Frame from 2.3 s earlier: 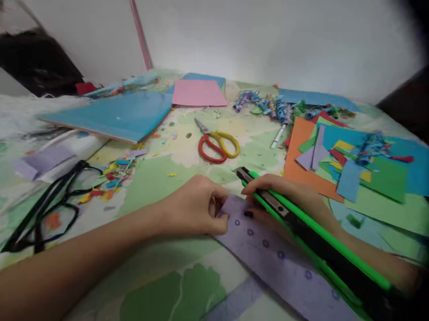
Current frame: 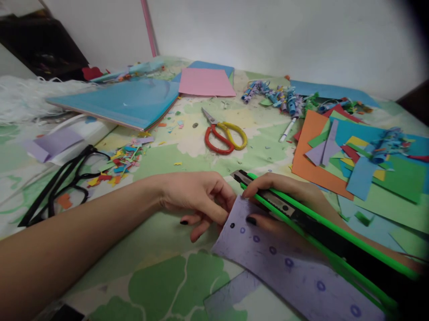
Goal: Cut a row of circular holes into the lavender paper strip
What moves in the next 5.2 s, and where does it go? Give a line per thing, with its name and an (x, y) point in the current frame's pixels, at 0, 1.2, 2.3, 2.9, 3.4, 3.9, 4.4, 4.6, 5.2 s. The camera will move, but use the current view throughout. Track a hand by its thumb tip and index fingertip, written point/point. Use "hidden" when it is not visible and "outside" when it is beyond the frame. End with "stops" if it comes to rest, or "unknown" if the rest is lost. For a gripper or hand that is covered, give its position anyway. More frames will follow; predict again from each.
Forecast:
green utility knife: (325, 239) (334, 219) (317, 157) (349, 174) (332, 187) (333, 189) (331, 197) (333, 193) (327, 190)
lavender paper strip with drawn circles: (287, 263) (290, 251) (280, 237) (278, 235) (276, 234) (278, 240) stops
left hand: (237, 226)/(241, 232) (232, 175)/(229, 178) (271, 271)/(283, 252) (261, 255)/(297, 248) (256, 261)/(277, 240) (256, 260)/(288, 246) (259, 260)/(286, 245) (257, 262)/(287, 246) (259, 264)/(288, 247)
right hand: (259, 215)/(248, 201) (262, 197)/(261, 180) (282, 150)/(272, 137) (263, 191)/(255, 184) (261, 195)/(255, 193) stops

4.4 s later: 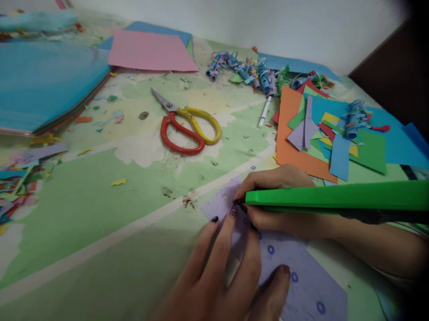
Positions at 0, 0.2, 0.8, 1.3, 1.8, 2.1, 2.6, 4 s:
green utility knife: (339, 200) (341, 195) (333, 192) (332, 199) (334, 196) (333, 197) (330, 200) (400, 177)
lavender paper strip with drawn circles: (275, 257) (275, 257) (275, 256) (275, 257) (274, 256) (274, 256) (275, 257) (281, 269)
left hand: (256, 289)/(288, 269) (255, 290)/(289, 269) (257, 294)/(291, 270) (255, 294)/(291, 271) (254, 292)/(292, 271) (255, 294)/(292, 270) (254, 293)/(289, 269) outside/(278, 272)
right hand: (249, 205)/(239, 206) (249, 207)/(239, 207) (249, 207)/(239, 205) (251, 208)/(239, 207) (250, 208)/(240, 207) (250, 207)/(238, 205) (250, 207)/(238, 205) (261, 192)/(250, 188)

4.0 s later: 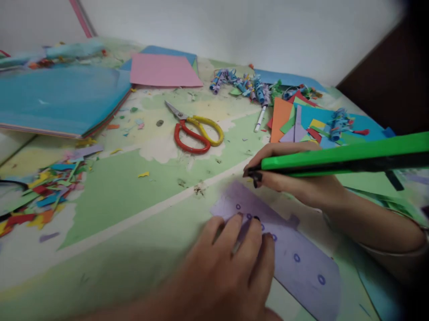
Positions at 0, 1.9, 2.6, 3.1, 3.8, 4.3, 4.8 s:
green utility knife: (342, 158) (299, 183) (304, 183) (306, 184) stops
lavender paper strip with drawn circles: (275, 241) (265, 243) (256, 236) stops
right hand: (256, 178)/(247, 175) (231, 225)/(219, 218) (228, 223)/(219, 222) stops

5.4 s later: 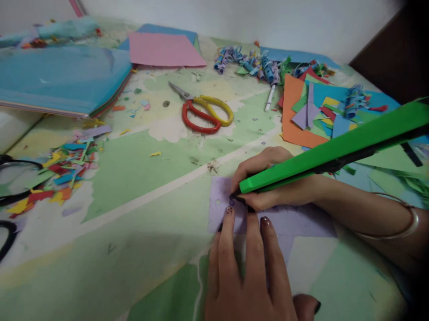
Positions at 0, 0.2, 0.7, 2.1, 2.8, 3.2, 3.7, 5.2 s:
green utility knife: (337, 150) (337, 149) (350, 165) (332, 152) (335, 148) (339, 149) (352, 149) (322, 149)
lavender paper strip with drawn circles: (271, 211) (271, 211) (272, 209) (257, 193) (257, 192) (258, 190) (256, 183) (255, 181)
left hand: (314, 288)/(267, 225) (312, 293)/(267, 225) (339, 318)/(268, 221) (308, 273)/(267, 221) (303, 271)/(266, 219) (322, 290)/(269, 231) (353, 272)/(268, 211) (242, 314)/(230, 219)
right hand: (247, 200)/(237, 199) (246, 199)/(237, 198) (244, 203)/(233, 203) (242, 203)/(235, 201) (244, 203)/(236, 200) (243, 206)/(234, 202) (244, 210)/(236, 209) (246, 201)/(238, 200)

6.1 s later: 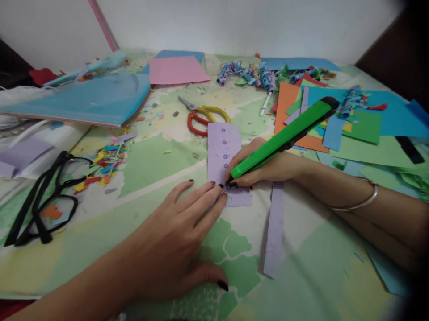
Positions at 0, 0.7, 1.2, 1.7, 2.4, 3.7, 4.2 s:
green utility knife: (283, 140) (268, 125) (273, 123) (291, 124) (286, 130) (301, 131) (287, 131)
lavender paper strip with drawn circles: (226, 162) (225, 161) (225, 162) (224, 161) (219, 164) (212, 163) (204, 167)
left hand: (231, 278)/(228, 200) (225, 281)/(229, 202) (225, 279)/(229, 202) (231, 291)/(231, 202) (231, 294)/(234, 204) (247, 278)/(235, 202) (237, 277)/(228, 195)
right hand: (236, 183)/(229, 183) (233, 181)/(233, 182) (233, 179)/(227, 181) (235, 184)/(231, 186) (237, 182)/(230, 182) (234, 184)/(233, 184) (238, 180)/(237, 181)

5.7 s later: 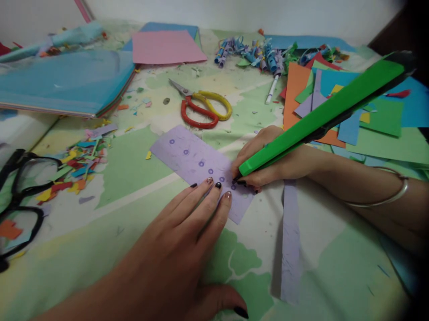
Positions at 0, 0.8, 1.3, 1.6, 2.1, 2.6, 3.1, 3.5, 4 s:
green utility knife: (322, 118) (312, 116) (318, 114) (319, 115) (323, 115) (325, 118) (318, 116) stops
lavender paper strip with drawn circles: (203, 169) (189, 181) (189, 181) (189, 181) (189, 181) (187, 196) (188, 198) stops
left hand: (240, 301)/(231, 202) (253, 272)/(237, 192) (252, 280)/(238, 195) (251, 280)/(238, 194) (251, 282)/(237, 195) (259, 298)/(243, 197) (256, 282)/(237, 194) (254, 282)/(234, 194) (255, 281)/(233, 193)
right hand: (246, 183)/(250, 189) (240, 174)/(238, 177) (240, 174)/(234, 174) stops

